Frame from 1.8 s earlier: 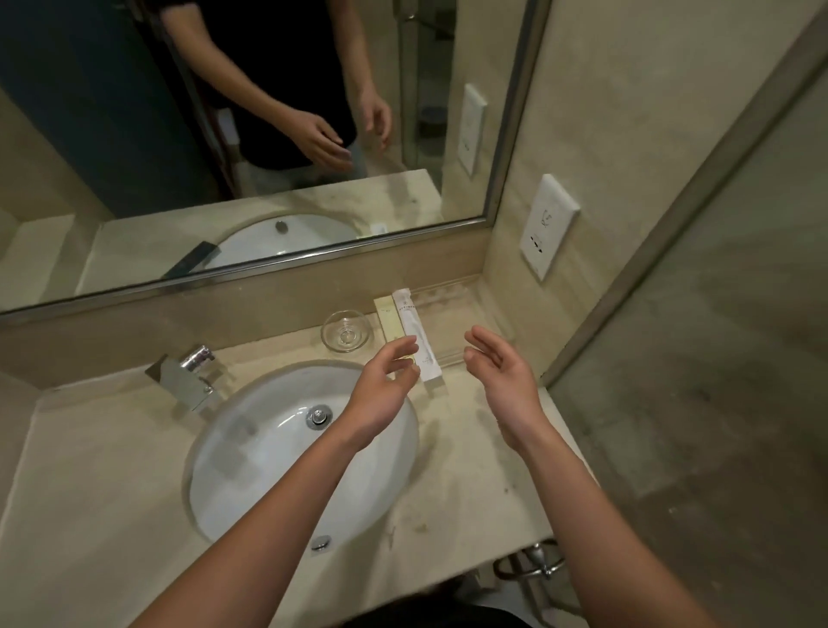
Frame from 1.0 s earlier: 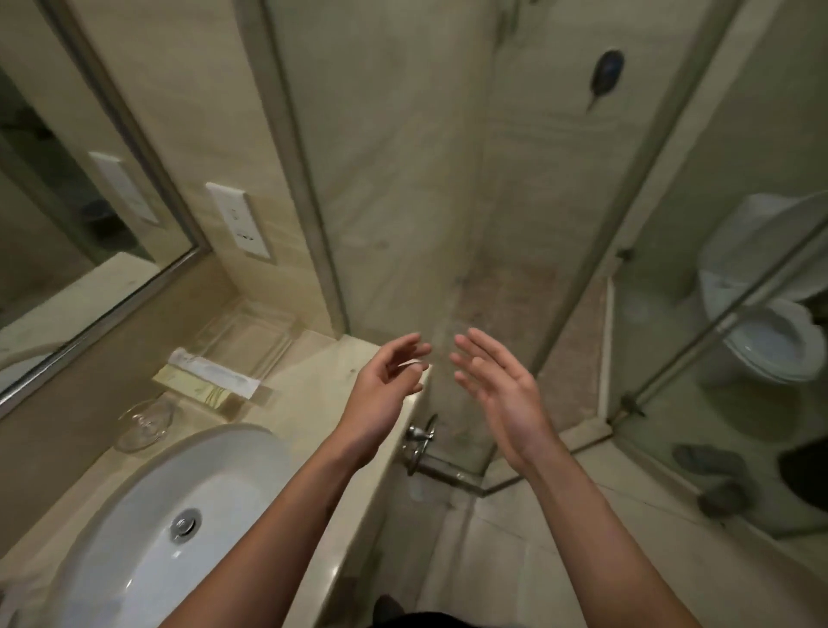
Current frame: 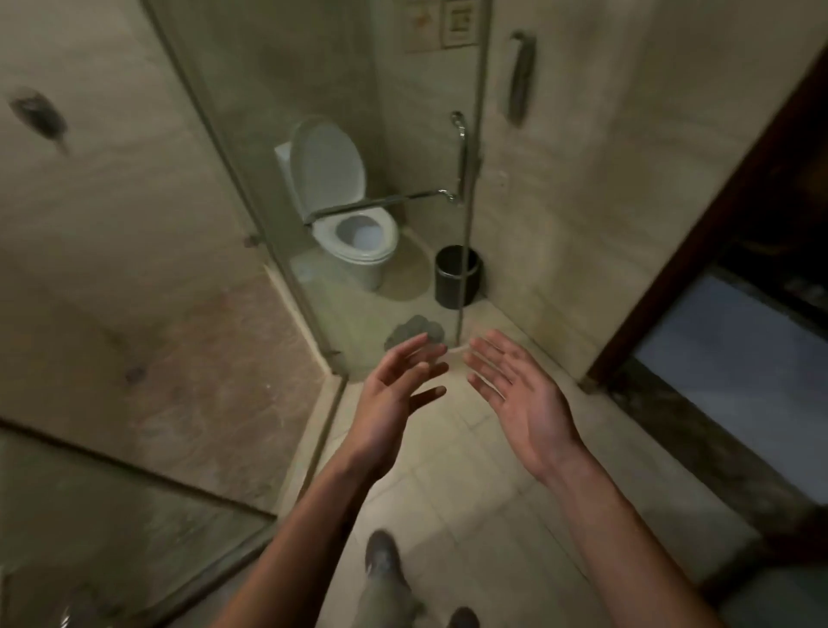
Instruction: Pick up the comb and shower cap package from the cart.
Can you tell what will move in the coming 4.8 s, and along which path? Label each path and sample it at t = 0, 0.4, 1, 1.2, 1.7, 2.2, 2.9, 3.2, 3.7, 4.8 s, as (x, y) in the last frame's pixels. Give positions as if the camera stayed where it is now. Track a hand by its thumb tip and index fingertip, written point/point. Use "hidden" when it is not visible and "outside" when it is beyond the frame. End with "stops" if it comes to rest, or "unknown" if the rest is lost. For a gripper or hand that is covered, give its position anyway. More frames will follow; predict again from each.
left hand: (424, 368)/(427, 340) (596, 304)/(608, 289) outside outside outside outside outside outside outside outside
right hand: (507, 353)/(486, 332) (681, 324)/(664, 302) outside outside outside outside outside outside outside outside

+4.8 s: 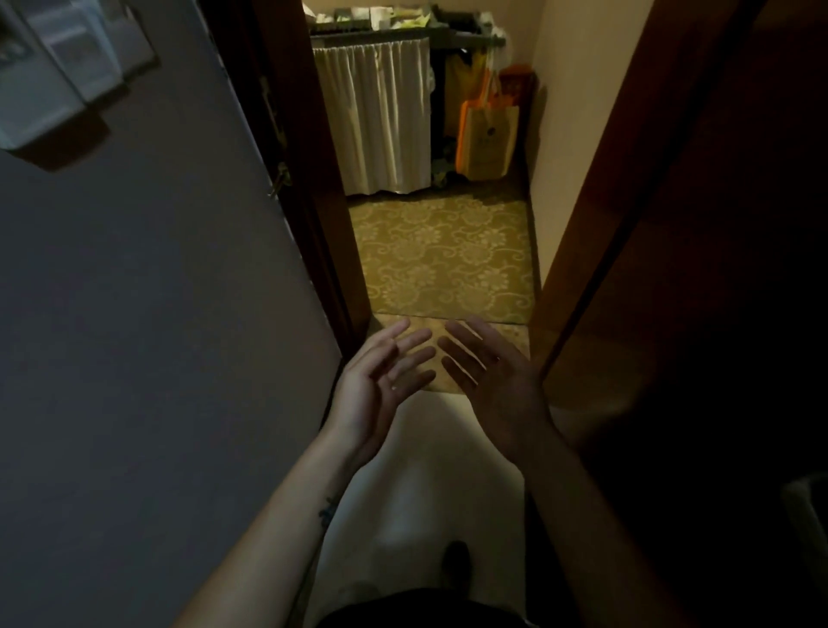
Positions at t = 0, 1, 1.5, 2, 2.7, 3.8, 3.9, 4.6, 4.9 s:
left hand: (390, 343)/(406, 324) (396, 127)/(404, 124) (409, 84)/(413, 84) (399, 47)/(402, 46) (362, 12)/(364, 13) outside outside outside outside
right hand: (484, 332)/(463, 316) (449, 130)/(438, 122) (448, 86)/(439, 83) (434, 43)/(425, 44) (391, 10)/(385, 9) outside outside outside outside

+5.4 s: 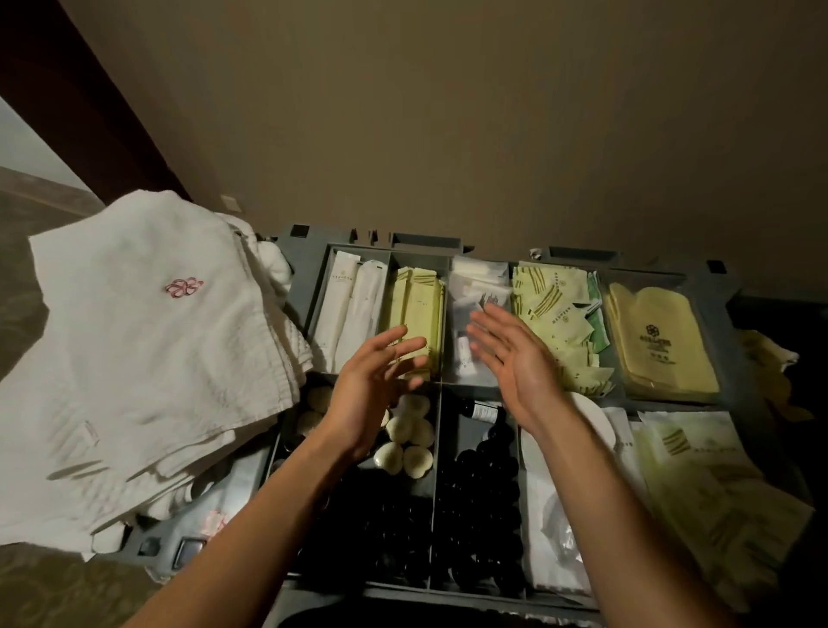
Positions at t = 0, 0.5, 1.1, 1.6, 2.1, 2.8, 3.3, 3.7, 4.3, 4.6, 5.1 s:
translucent razor packet: (467, 347) (467, 347) (473, 331) (457, 344) (438, 341) (484, 344) (487, 354) (481, 347) (483, 378) (507, 466) outside
pale yellow shower cap packet: hidden hidden hidden hidden hidden hidden (564, 321) (573, 319) (566, 403) (570, 548) outside
left hand: (396, 348)/(407, 331) (440, 336)/(441, 322) (439, 336)/(438, 326) (445, 333)/(447, 338) (431, 332)/(434, 337) (480, 329)/(478, 340) (478, 333)/(481, 344) (485, 342)/(482, 340) (483, 386)/(482, 375) (499, 471)/(505, 460) outside
right hand: (494, 324)/(480, 306) (487, 329)/(478, 312) (485, 339)/(477, 317) (471, 339)/(470, 322) (491, 339)/(490, 321) (554, 329)/(548, 307) (549, 335)/(550, 321) (557, 320)/(574, 299) (553, 407)/(570, 382) (516, 551)/(565, 533) outside

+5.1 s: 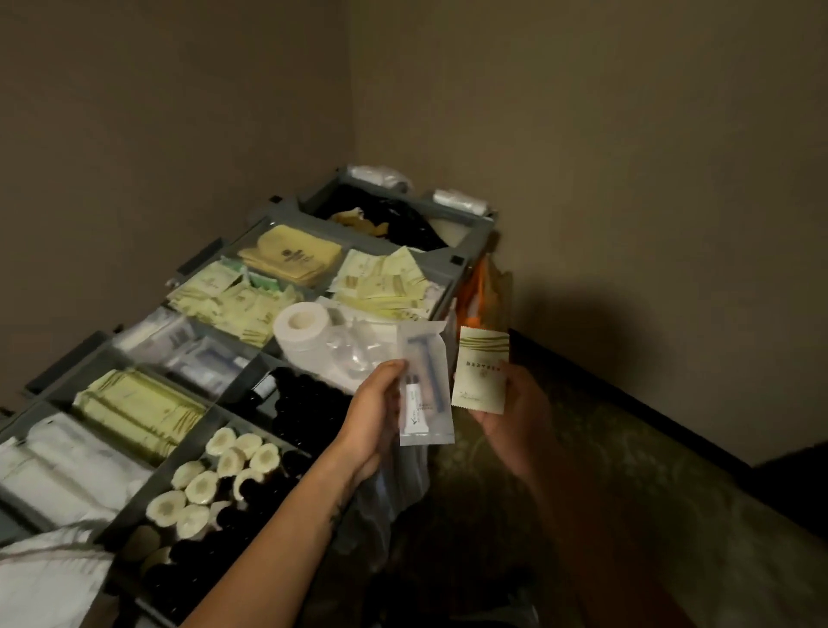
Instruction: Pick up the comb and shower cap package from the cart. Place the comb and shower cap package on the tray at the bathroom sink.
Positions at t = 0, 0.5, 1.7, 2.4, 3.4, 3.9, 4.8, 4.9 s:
translucent razor packet: (424, 382) (689, 408) outside outside hidden hidden hidden hidden
pale yellow shower cap packet: (481, 370) (743, 417) outside outside hidden hidden hidden hidden
left hand: (410, 366)/(424, 371) (675, 381)/(688, 393) outside outside unknown
right hand: (459, 382)/(486, 355) (766, 416)/(742, 406) outside outside unknown

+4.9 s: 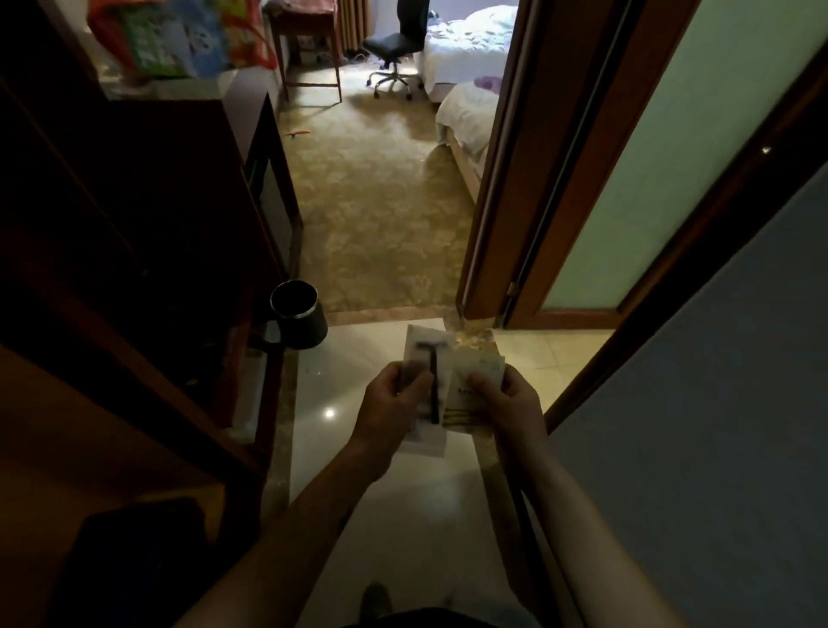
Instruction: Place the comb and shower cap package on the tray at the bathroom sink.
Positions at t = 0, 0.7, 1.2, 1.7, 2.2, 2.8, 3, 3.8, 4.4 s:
translucent razor packet: (426, 390) (490, 209) (542, 163) (623, 156) (759, 179) outside outside outside outside
pale yellow shower cap packet: (472, 390) (517, 211) (557, 166) (633, 163) (768, 189) outside outside outside outside
left hand: (426, 378)/(428, 372) (492, 198)/(493, 197) (543, 159)/(546, 160) (643, 137)/(646, 144) (780, 159)/(783, 161) outside outside outside outside
right hand: (472, 378)/(471, 364) (511, 179)/(506, 184) (563, 142)/(555, 148) (653, 144)/(648, 142) (790, 174)/(783, 169) outside outside outside outside

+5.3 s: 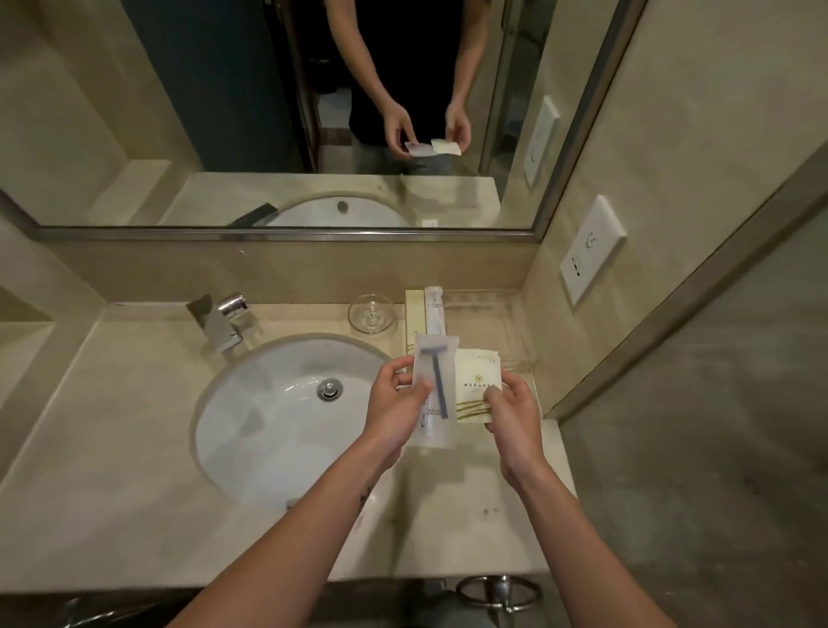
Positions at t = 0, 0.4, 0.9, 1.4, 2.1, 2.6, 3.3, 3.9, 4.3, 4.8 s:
translucent razor packet: (435, 390) (450, 348) (463, 322) stops
pale yellow shower cap packet: (477, 386) (488, 344) (487, 325) (481, 320) (480, 318) (488, 328) stops
left hand: (428, 378)/(417, 360) (443, 340)/(429, 329) (460, 315)/(448, 305) (457, 321)/(453, 310) (452, 332)/(454, 318) (464, 342)/(466, 320) (458, 344)/(465, 324) (458, 346)/(464, 326) stops
right hand: (489, 392)/(489, 372) (496, 352)/(497, 339) (495, 333)/(494, 323) (489, 328)/(490, 321) (488, 324)/(488, 317) (502, 342)/(495, 325) (495, 341)/(497, 319) (491, 347)/(489, 328) (493, 352)/(489, 333) (492, 361)/(487, 340)

